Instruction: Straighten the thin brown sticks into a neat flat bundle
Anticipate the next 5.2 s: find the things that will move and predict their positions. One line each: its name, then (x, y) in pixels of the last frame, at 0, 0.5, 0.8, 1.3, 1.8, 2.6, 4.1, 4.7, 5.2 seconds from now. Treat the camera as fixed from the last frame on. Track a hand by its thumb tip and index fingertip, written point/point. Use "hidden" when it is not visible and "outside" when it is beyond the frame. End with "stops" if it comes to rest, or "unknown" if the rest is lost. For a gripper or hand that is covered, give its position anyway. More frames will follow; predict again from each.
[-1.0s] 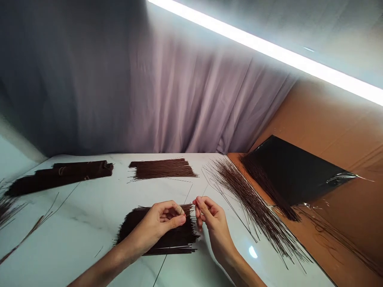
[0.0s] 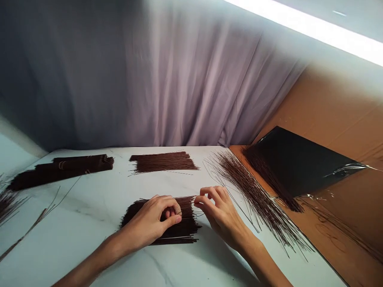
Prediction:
thin brown stick: (178, 216) (180, 219) (179, 219) (178, 218) (180, 221) (187, 210) hidden hidden hidden
thin brown stick: hidden hidden hidden hidden hidden hidden (182, 173) (170, 172) (169, 176)
left hand: (182, 216)/(178, 222) (181, 219)/(176, 223) (181, 220)/(176, 226) (177, 217)/(173, 222) (176, 217)/(178, 224) (181, 179)/(183, 191) (168, 161)/(166, 163) (171, 207)/(170, 211) (167, 207)/(166, 211)
right hand: (201, 201)/(195, 202) (203, 203)/(196, 209) (202, 203)/(197, 209) (202, 201)/(195, 194) (203, 205)/(198, 210) (185, 209)/(186, 225) (237, 187)/(236, 188) (184, 173)/(184, 169) (184, 180)/(184, 176)

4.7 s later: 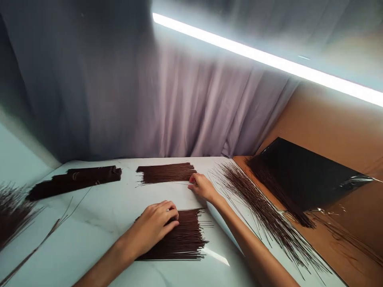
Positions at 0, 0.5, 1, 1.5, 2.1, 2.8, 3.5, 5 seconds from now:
thin brown stick: (177, 183) (175, 187) (176, 188) (178, 190) (165, 189) (161, 188) (158, 188) (164, 189)
thin brown stick: hidden hidden (172, 208) (163, 198) (159, 200) (157, 196) (156, 196) (160, 198)
left hand: (178, 219)/(177, 223) (175, 219)/(173, 223) (172, 206)/(176, 211) (171, 191)/(173, 196) (170, 185)/(168, 195) (166, 184)/(163, 194) (165, 184)/(164, 195) (169, 188)/(169, 197)
right hand: (190, 184)/(190, 179) (190, 190)/(190, 186) (218, 179)/(219, 186) (216, 210)/(202, 210) (196, 216)/(192, 215) (172, 197)/(173, 199) (177, 196)/(174, 201) (189, 203)/(182, 204)

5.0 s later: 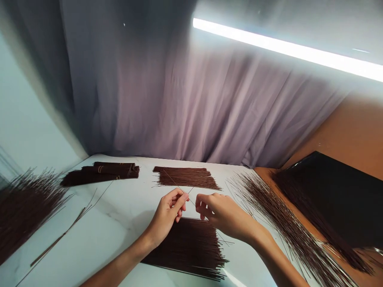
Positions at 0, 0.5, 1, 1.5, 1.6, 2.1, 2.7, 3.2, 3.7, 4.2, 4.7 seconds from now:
thin brown stick: (184, 195) (184, 193) (185, 194) (185, 196) (184, 195) (190, 202) (188, 201) (187, 203) (182, 188) (178, 190) (180, 200)
thin brown stick: (180, 203) (180, 203) (181, 204) (181, 203) (181, 203) (183, 211) (182, 211) (182, 212) (179, 202) (174, 199) (180, 212)
left hand: (189, 194)/(188, 204) (190, 194)/(188, 204) (190, 195)/(188, 205) (189, 195)/(189, 206) (189, 195)/(189, 205) (195, 204)/(190, 217) (194, 203)/(189, 216) (194, 207)/(189, 219) (188, 189)/(190, 205) (189, 193)/(184, 199) (193, 207)/(187, 212)
right hand: (209, 214)/(201, 214) (206, 212)/(203, 217) (202, 211)/(203, 217) (201, 210)/(204, 217) (200, 211)/(204, 219) (201, 197)/(202, 203) (199, 197)/(199, 205) (197, 194)/(198, 200) (197, 199)/(198, 208) (202, 198)/(205, 206) (212, 196)/(213, 199)

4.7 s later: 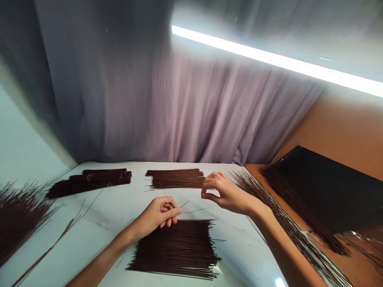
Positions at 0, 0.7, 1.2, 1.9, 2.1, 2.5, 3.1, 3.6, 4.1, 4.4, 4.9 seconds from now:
thin brown stick: (171, 203) (171, 209) (170, 209) (171, 204) (181, 207) (187, 215) (182, 211) hidden hidden hidden hidden
thin brown stick: (171, 215) (169, 210) (167, 208) (177, 209) (180, 209) (188, 209) (177, 202) hidden hidden hidden hidden
left hand: (183, 209)/(178, 215) (180, 207)/(174, 212) (177, 209)/(171, 212) (176, 190)/(180, 197) (186, 197)/(188, 202) (193, 204)/(187, 200) (185, 198)/(178, 194) (173, 184)/(173, 180) (177, 180)/(181, 177) (176, 177)/(180, 174) (176, 175)/(178, 177)
right hand: (203, 197)/(204, 199) (193, 191)/(189, 197) (206, 203)/(205, 207) (220, 177)/(215, 186) (185, 230)/(184, 231) (180, 241)/(177, 247) (187, 245)/(189, 260) (285, 211)/(284, 214) (279, 213)/(278, 208) (271, 211)/(269, 207) (247, 220)/(244, 211)

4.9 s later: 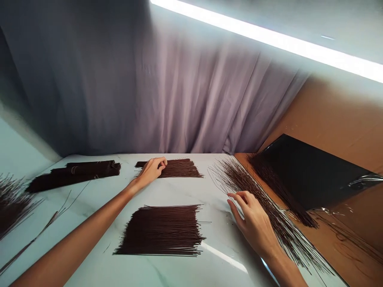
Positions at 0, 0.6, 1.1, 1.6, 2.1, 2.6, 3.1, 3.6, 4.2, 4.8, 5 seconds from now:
thin brown stick: hidden hidden hidden hidden (202, 186) (193, 191) (193, 190) (182, 194) (181, 199) (178, 199) (174, 199)
thin brown stick: hidden hidden hidden hidden hidden hidden (171, 206) (169, 202) (165, 197) (163, 194) (157, 192)
thin brown stick: hidden hidden hidden hidden hidden hidden hidden hidden hidden (150, 266) (157, 283)
left hand: (165, 165)/(167, 167) (180, 200)/(188, 205) (166, 172)/(170, 176) (163, 165)/(166, 167) (180, 214)/(181, 217) (179, 213)/(181, 215) (177, 200)/(180, 204) (182, 187)/(178, 196) (178, 183)/(177, 190) (175, 182)/(172, 191) (171, 179)/(169, 188)
right hand: (230, 202)/(228, 195) (205, 208)/(197, 198) (182, 173)/(181, 175) (183, 167)/(181, 169) (214, 197)/(211, 199) (209, 203)/(206, 205) (209, 205)/(205, 205) (201, 216)/(195, 211) (187, 237)/(185, 235) (190, 245)/(182, 239) (166, 278)/(170, 282)

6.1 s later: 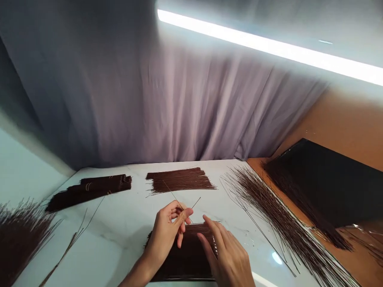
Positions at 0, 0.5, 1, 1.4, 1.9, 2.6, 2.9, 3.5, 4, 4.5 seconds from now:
thin brown stick: (182, 206) (196, 231) (184, 237) (182, 235) (181, 236) (181, 237) (181, 237) (183, 237) (181, 237) (187, 255)
thin brown stick: (183, 219) (200, 239) (188, 251) (185, 249) (184, 250) (187, 248) (186, 247) (186, 248) (186, 248) (192, 264)
left hand: (194, 207)/(189, 218) (209, 232)/(205, 240) (195, 241)/(195, 252) (190, 239)/(191, 250) (192, 242)/(191, 250) (190, 241)/(191, 251) (190, 242)/(189, 250) (191, 241)/(189, 251) (189, 241)/(190, 253) (197, 260)/(197, 276)
right hand: (202, 239)/(201, 221) (208, 245)/(204, 226) (198, 252)/(194, 231) (197, 254)/(194, 234) (197, 254)/(195, 237) (199, 257)/(197, 265) (201, 258)/(197, 261) (203, 256)/(198, 257) (203, 257)/(197, 258) (203, 249)/(204, 261)

